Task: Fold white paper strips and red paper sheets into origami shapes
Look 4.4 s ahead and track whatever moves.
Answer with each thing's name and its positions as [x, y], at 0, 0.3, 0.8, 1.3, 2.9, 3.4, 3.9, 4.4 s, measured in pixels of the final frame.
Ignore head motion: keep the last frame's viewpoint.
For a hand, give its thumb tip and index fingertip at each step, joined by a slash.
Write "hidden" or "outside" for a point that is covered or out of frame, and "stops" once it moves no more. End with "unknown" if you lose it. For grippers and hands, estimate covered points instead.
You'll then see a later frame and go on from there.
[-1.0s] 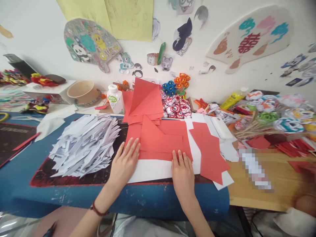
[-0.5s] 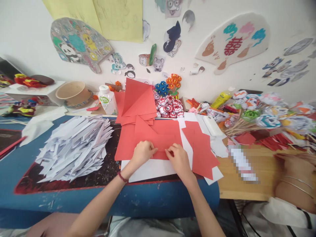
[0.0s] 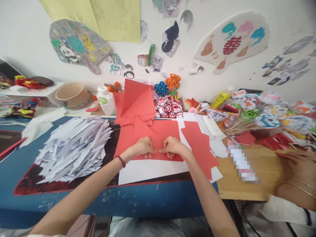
creased red paper sheet: [154, 140] [153, 140] [148, 142] [150, 141] [151, 141] [150, 142] [156, 143] [148, 146]
left hand: [157, 152]/[152, 156] [147, 152]/[142, 156] [130, 149]/[124, 153] [145, 140]/[141, 146] [156, 153]/[151, 157] [129, 150]/[122, 154] [155, 146]/[151, 143] [136, 132]/[140, 128]
right hand: [157, 152]/[166, 152] [158, 153]/[168, 152] [156, 155]/[165, 153] [152, 156]/[161, 156] [157, 156]/[166, 156] [176, 155]/[183, 157] [176, 139]/[173, 137] [171, 142]/[163, 137]

